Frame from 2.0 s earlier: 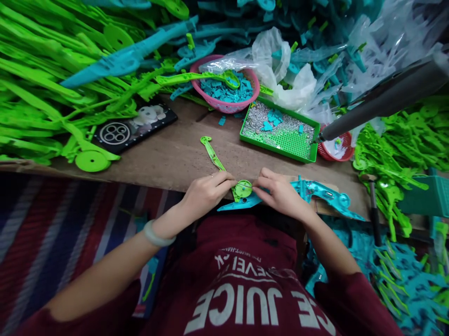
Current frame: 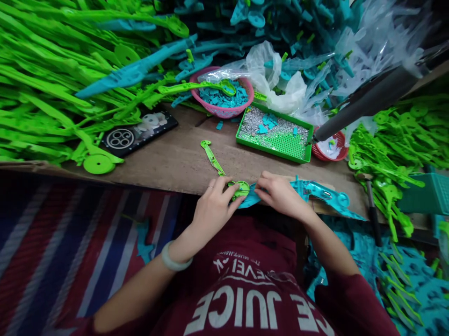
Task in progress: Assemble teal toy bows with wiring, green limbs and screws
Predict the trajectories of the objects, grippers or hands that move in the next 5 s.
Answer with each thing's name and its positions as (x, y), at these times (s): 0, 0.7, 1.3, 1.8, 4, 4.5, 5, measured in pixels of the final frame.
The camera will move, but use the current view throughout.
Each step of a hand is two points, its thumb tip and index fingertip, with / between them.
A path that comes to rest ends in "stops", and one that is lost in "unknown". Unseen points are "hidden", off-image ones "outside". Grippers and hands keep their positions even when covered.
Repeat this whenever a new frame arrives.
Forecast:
teal toy bow body: (296, 189) (282, 187) (282, 185) (270, 189) (288, 193) stops
green limb inner half: (220, 172) (212, 154) (211, 155) (213, 159) hidden hidden (217, 167)
translucent plastic blade: hidden hidden hidden hidden hidden outside (313, 164)
left hand: (241, 196)/(239, 189) (229, 176)/(233, 172) (231, 179)/(238, 180) (243, 193)/(246, 181) unknown
right hand: (254, 190)/(258, 195) (241, 173)/(238, 178) (246, 178)/(244, 182) (264, 179)/(263, 183) (355, 93)/(350, 96) outside/(447, 130) (250, 212)/(251, 172)

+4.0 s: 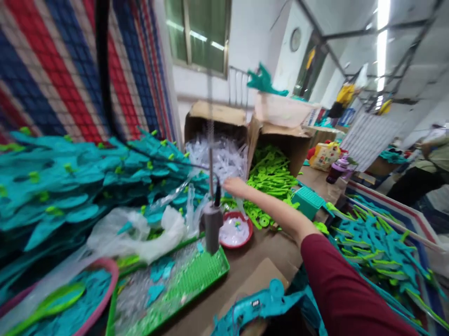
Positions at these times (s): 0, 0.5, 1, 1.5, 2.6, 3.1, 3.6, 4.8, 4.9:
translucent plastic blade: hidden (286, 216) (220, 313) outside outside stops
right hand: (224, 189)/(223, 191) (283, 211)/(269, 201) outside outside outside unknown

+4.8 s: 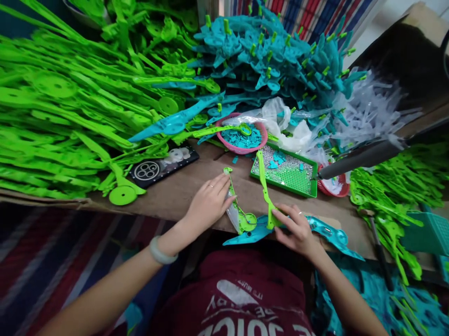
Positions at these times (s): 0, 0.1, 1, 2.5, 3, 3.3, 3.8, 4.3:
green limb cover with disc: (265, 191) (264, 191) (241, 200) (240, 208) stops
grey electric screwdriver: (361, 157) (361, 157) (361, 157) (361, 157) (361, 157) (355, 151) (333, 130) (317, 94)
left hand: (235, 196)/(233, 182) (236, 196)/(232, 181) (234, 212)/(230, 195) (240, 242)/(250, 227) (257, 244)/(263, 220) (304, 194)/(303, 191) (314, 155)/(313, 145) (302, 129)/(296, 123)
right hand: (277, 225)/(272, 210) (275, 223)/(269, 208) (250, 231)/(242, 219) (208, 160)/(225, 178) (349, 187)/(336, 182) (337, 154)/(326, 149) (325, 157)/(331, 142) (269, 172)/(278, 179)

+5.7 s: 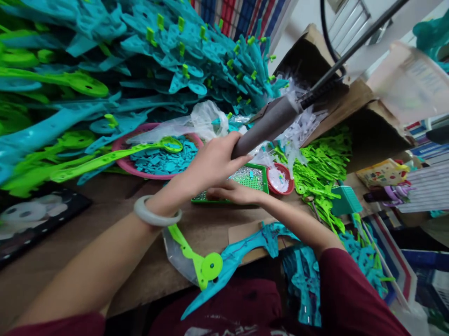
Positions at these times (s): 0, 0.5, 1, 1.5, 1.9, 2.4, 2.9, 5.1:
grey electric screwdriver: (268, 126) (273, 147) (278, 166) (311, 174) (274, 172) (268, 170) (292, 167) hidden
right hand: (213, 192)/(225, 199) (223, 194)/(236, 194) (264, 189)/(260, 176) (281, 178)/(279, 167) (252, 176)/(252, 168) (247, 176)/(249, 167) (261, 171)/(262, 159) unknown

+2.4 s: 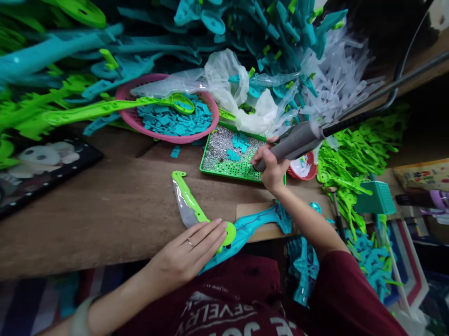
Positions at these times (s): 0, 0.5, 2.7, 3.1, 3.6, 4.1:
grey electric screwdriver: (293, 145) (335, 135) hidden outside (292, 143) (288, 143)
left hand: (206, 250)/(226, 236) (238, 187)/(239, 167) (218, 243)/(234, 236) (215, 244)/(233, 237) (213, 252)/(235, 237) (216, 253)/(234, 237)
right hand: (263, 150)/(267, 140) (286, 141)/(289, 127) unknown

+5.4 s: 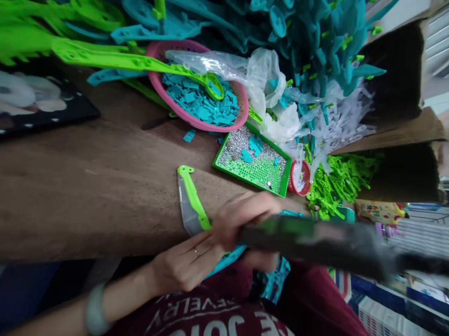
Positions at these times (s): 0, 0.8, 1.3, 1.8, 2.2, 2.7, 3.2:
teal toy bow body: (235, 252) (235, 252) (235, 252) (235, 252) (235, 252) (282, 248) (270, 261)
translucent plastic blade: (187, 208) (187, 208) (187, 208) (187, 208) (187, 208) (167, 213) (157, 203)
green limb cover with disc: (199, 207) (199, 207) (199, 207) (199, 207) (199, 207) (177, 207) (170, 200)
grey electric screwdriver: (316, 243) (343, 175) (246, 131) (248, 136) (359, 192) (345, 197) (345, 197)
left hand: (211, 259)/(229, 247) (215, 258)/(230, 243) (220, 257)/(230, 244) (218, 253)/(230, 242) (167, 307)/(206, 235) (237, 237)/(260, 220) (228, 246)/(241, 239)
right hand: (251, 239)/(239, 225) (299, 162)/(301, 152) (185, 148)/(194, 127) (169, 144)/(182, 117) (341, 181)/(338, 175) (259, 246)/(261, 238) (356, 257)/(353, 252)

